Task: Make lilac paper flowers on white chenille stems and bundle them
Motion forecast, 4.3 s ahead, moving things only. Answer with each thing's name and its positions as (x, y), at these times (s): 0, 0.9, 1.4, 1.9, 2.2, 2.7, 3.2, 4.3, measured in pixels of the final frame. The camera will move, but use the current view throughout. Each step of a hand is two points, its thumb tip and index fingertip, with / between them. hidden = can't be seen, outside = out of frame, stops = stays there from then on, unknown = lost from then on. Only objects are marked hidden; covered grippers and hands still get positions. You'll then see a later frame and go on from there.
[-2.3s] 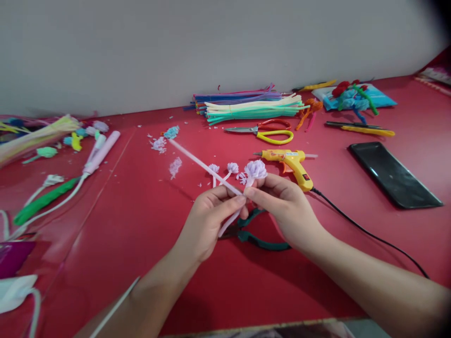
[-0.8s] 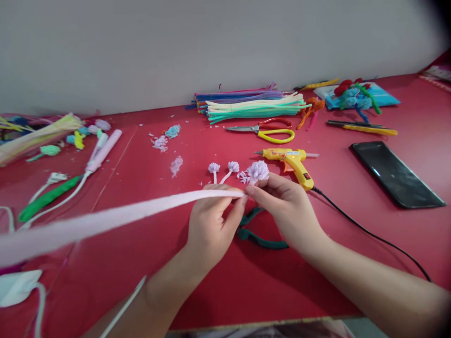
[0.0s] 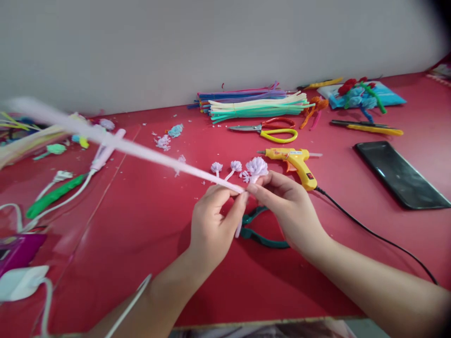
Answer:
lilac flower with long pale chenille stem: (256, 170) (263, 173) (264, 171) (260, 170) (263, 172) (268, 174) (262, 171) (260, 169)
left hand: (244, 196)/(247, 201) (243, 192)/(246, 202) (243, 190)/(252, 202) (244, 193)/(246, 201) (245, 198)/(250, 201) (244, 192)/(253, 210) (243, 195)/(247, 199) (244, 190)/(247, 202)
right hand: (251, 188)/(255, 193) (251, 188)/(252, 193) (255, 188)/(251, 196) (253, 186)/(255, 194) (252, 189)/(256, 196) (256, 196)/(257, 202) (252, 185)/(253, 194) (253, 186)/(253, 197)

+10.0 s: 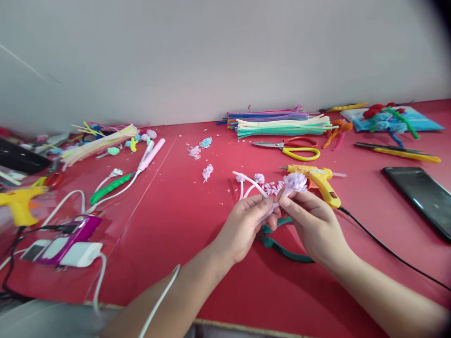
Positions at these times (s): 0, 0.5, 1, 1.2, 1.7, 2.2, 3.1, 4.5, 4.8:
left hand: (272, 198)/(279, 213) (269, 200)/(269, 209) (271, 205)/(276, 210) (273, 204)/(277, 208) (274, 200)/(280, 217) (272, 203)/(275, 208) (273, 196)/(279, 211) stops

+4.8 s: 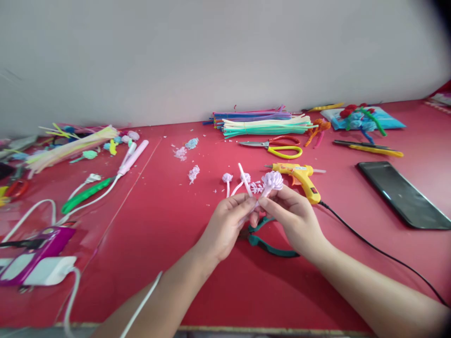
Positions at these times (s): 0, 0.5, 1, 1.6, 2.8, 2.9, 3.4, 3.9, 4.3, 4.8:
left hand: (255, 197)/(259, 212) (255, 205)/(256, 211) (255, 198)/(261, 210) (256, 202)/(259, 204) (255, 205)/(258, 211) (256, 207)/(259, 213) (253, 196)/(261, 209) (255, 205)/(255, 213) (254, 196)/(259, 211) (256, 197)/(262, 210)

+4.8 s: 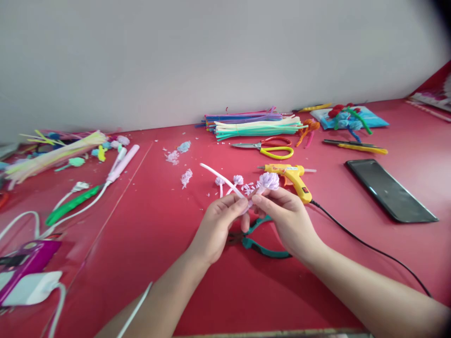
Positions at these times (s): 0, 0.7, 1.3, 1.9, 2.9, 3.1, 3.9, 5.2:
lilac flower with long pale chenille stem: (268, 182) (274, 172) (263, 174) (263, 181) (268, 184) (269, 182) (261, 178) (268, 184)
left hand: (248, 201)/(254, 213) (255, 203)/(262, 200) (245, 193)/(248, 205) (242, 196)/(249, 206) (242, 197)/(250, 208) (244, 198)/(248, 212) (243, 200)/(248, 210) (244, 198)/(247, 215)
right hand: (254, 198)/(256, 205) (263, 181)/(266, 193) (249, 189)/(250, 194) (250, 198)/(248, 205) (250, 198)/(250, 209) (251, 199)/(250, 207) (251, 198)/(254, 208) (250, 202)/(251, 210)

